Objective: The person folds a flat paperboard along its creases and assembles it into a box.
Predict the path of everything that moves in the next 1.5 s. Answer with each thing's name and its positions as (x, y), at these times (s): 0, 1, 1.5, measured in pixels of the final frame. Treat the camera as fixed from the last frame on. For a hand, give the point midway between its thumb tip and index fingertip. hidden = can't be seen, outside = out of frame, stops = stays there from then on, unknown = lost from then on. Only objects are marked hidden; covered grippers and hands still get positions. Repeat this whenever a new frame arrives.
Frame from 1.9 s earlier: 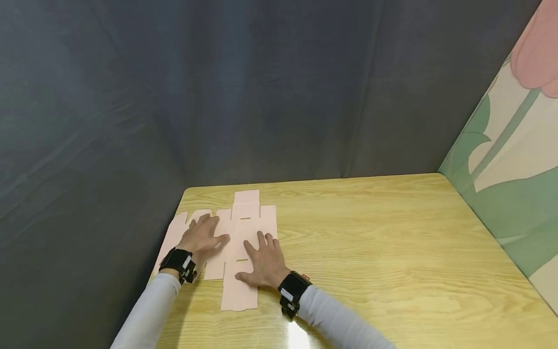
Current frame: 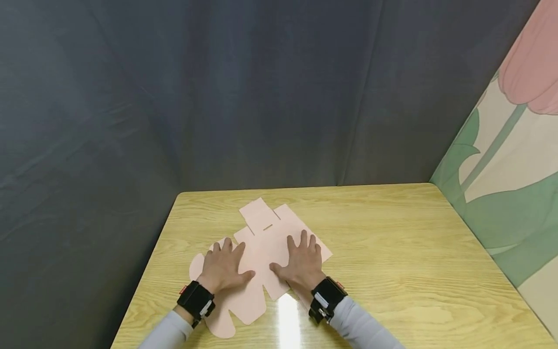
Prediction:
pink paperboard box blank: (260, 262) (279, 260) (285, 262)
left hand: (255, 258) (284, 271) (294, 289)
right hand: (287, 251) (301, 245) (306, 241)

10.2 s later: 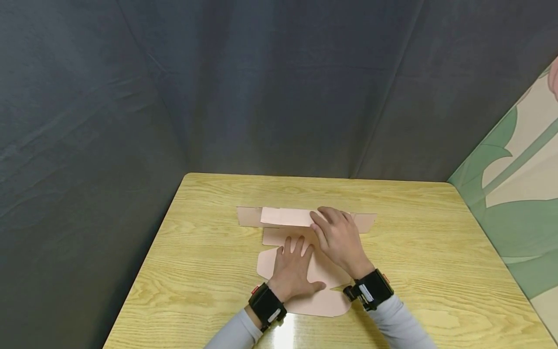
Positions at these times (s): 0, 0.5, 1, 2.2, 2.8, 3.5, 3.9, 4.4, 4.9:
left hand: (324, 265) (312, 263) (275, 229) (277, 225) (281, 227) (285, 227) (286, 228) (287, 229) (276, 235)
right hand: (317, 220) (317, 221) (316, 222) (316, 222) (314, 222) (305, 224) (294, 226) (288, 222) (287, 222)

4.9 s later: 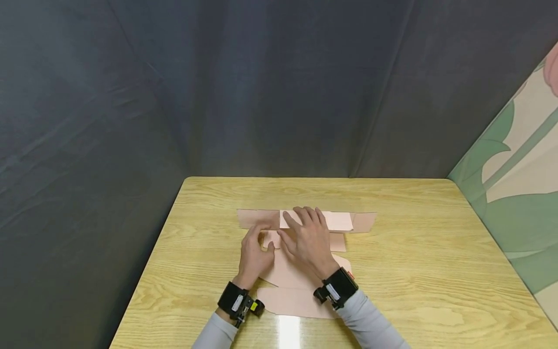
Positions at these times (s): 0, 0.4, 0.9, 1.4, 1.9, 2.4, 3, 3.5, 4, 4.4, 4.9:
left hand: (277, 235) (274, 234) (272, 234) (277, 232) (282, 233) (284, 233) (282, 234) (281, 234) (266, 214) (261, 216) (267, 225)

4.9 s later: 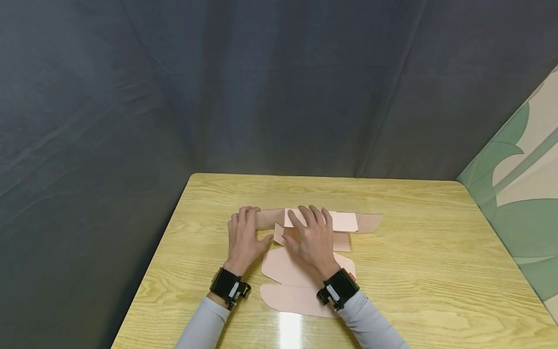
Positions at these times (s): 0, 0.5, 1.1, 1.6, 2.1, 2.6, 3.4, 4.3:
left hand: (272, 224) (275, 228) (278, 230) (281, 234) (285, 233) (288, 234) (290, 241) (293, 239)

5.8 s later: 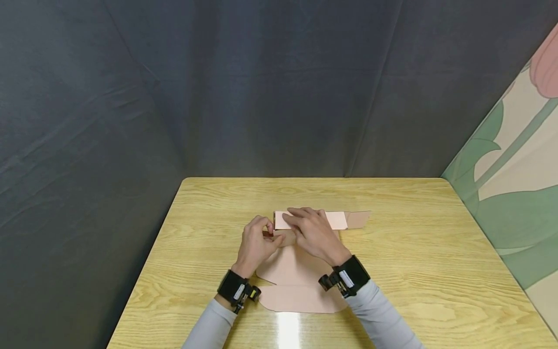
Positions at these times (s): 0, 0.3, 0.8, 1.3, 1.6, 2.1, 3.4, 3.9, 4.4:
left hand: (283, 236) (282, 235) (285, 230) (285, 223) (284, 224) (283, 222) (280, 223) (282, 218) (299, 220)
right hand: (294, 221) (294, 221) (293, 222) (294, 220) (294, 220) (294, 220) (317, 222) (328, 224) (328, 224)

